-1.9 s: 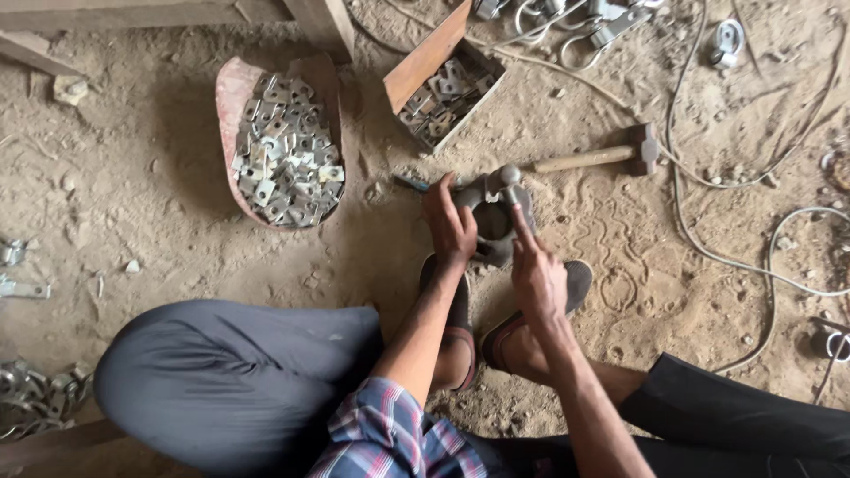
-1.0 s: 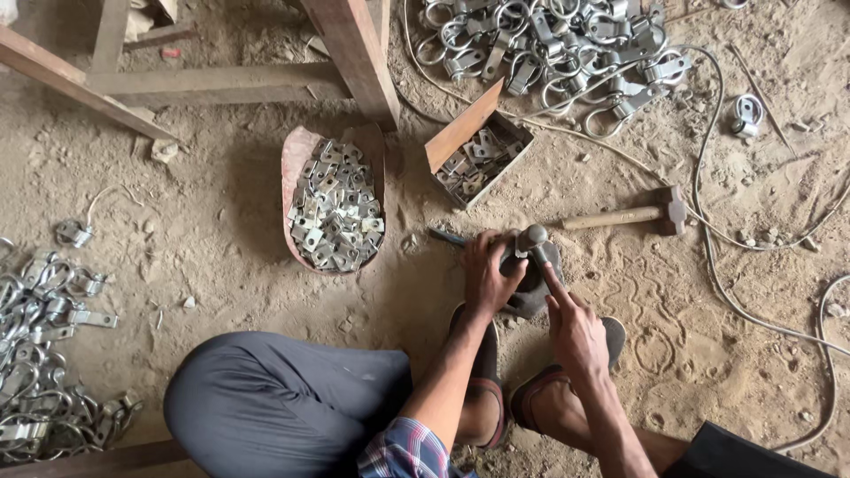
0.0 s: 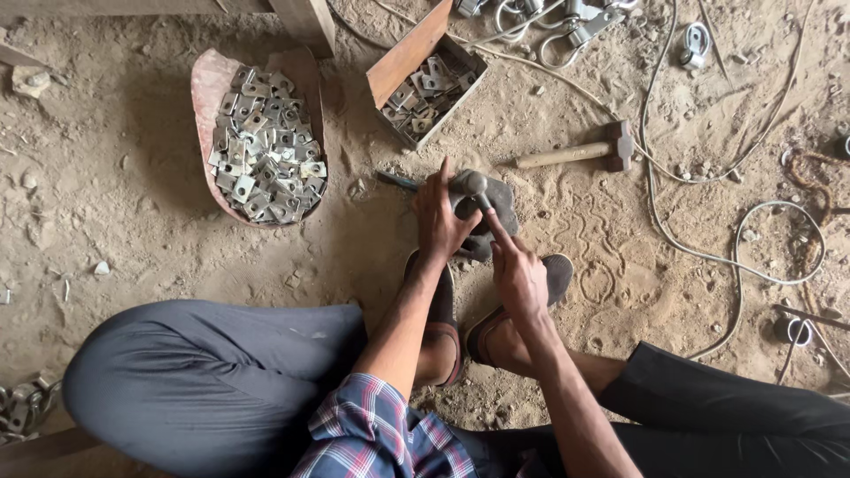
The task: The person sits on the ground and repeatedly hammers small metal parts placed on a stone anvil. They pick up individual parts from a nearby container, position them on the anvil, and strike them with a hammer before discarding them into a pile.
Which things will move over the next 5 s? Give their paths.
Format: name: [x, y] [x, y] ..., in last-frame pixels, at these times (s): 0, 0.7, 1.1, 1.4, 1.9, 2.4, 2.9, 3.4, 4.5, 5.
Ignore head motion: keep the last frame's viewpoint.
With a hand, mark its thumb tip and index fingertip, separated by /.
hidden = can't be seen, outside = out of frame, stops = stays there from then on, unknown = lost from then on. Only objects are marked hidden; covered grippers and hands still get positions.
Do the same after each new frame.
ball-peen hammer: [486, 208] [506, 229] [510, 224] [505, 227] [514, 228] [521, 220] [520, 214] [512, 204] [498, 220] [494, 222]
small metal bracket: [465, 175] [456, 159] hidden hidden hidden hidden hidden hidden hidden hidden
small metal bracket: hidden hidden hidden hidden [213, 100] [457, 167] [470, 183] [470, 190] [461, 186] [459, 184]
left hand: [483, 207]/[445, 158] [462, 165]/[447, 154] [301, 71]/[267, 53] [218, 142]/[188, 133] [210, 109]/[201, 103] [469, 172]/[468, 165] [473, 205]/[474, 166] [472, 205]/[474, 176] [464, 204]/[464, 171] [463, 203]/[462, 168]
right hand: [494, 243]/[494, 208] [506, 265]/[513, 229] [509, 260]/[517, 225] [505, 264]/[516, 229] [512, 266]/[523, 231] [520, 258]/[534, 223] [516, 251]/[530, 217] [511, 243]/[520, 213] [496, 259]/[506, 226] [496, 263]/[507, 229]

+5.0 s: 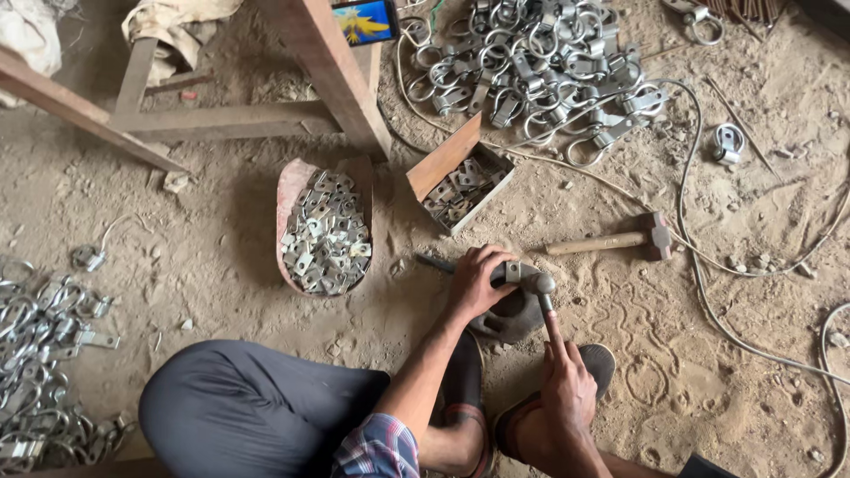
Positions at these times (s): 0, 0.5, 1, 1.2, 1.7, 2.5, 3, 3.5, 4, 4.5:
ball-peen hammer: [546, 307] [547, 309] [539, 302] [532, 307] [545, 308] [551, 307] [552, 301] [552, 303] [547, 317] [522, 328]
small metal bracket: [513, 271] [513, 274] hidden hidden hidden [513, 271] [515, 265] [475, 231] [506, 293] [517, 300]
left hand: [517, 288]/[514, 256] [515, 291]/[514, 260] [503, 285]/[518, 254] [498, 284]/[516, 257] [510, 280]/[518, 266] [517, 285]/[511, 252] [520, 281]/[512, 248] [483, 232]/[490, 234] [508, 296]/[515, 297] [521, 311]/[520, 308]
right hand: [550, 348]/[560, 314] [547, 352]/[555, 318] [546, 352]/[549, 313] [539, 360]/[540, 315] [558, 360]/[554, 316] [556, 351]/[561, 313] [555, 342]/[562, 308] [549, 340]/[560, 302] [562, 359]/[554, 311] [528, 353]/[544, 305]

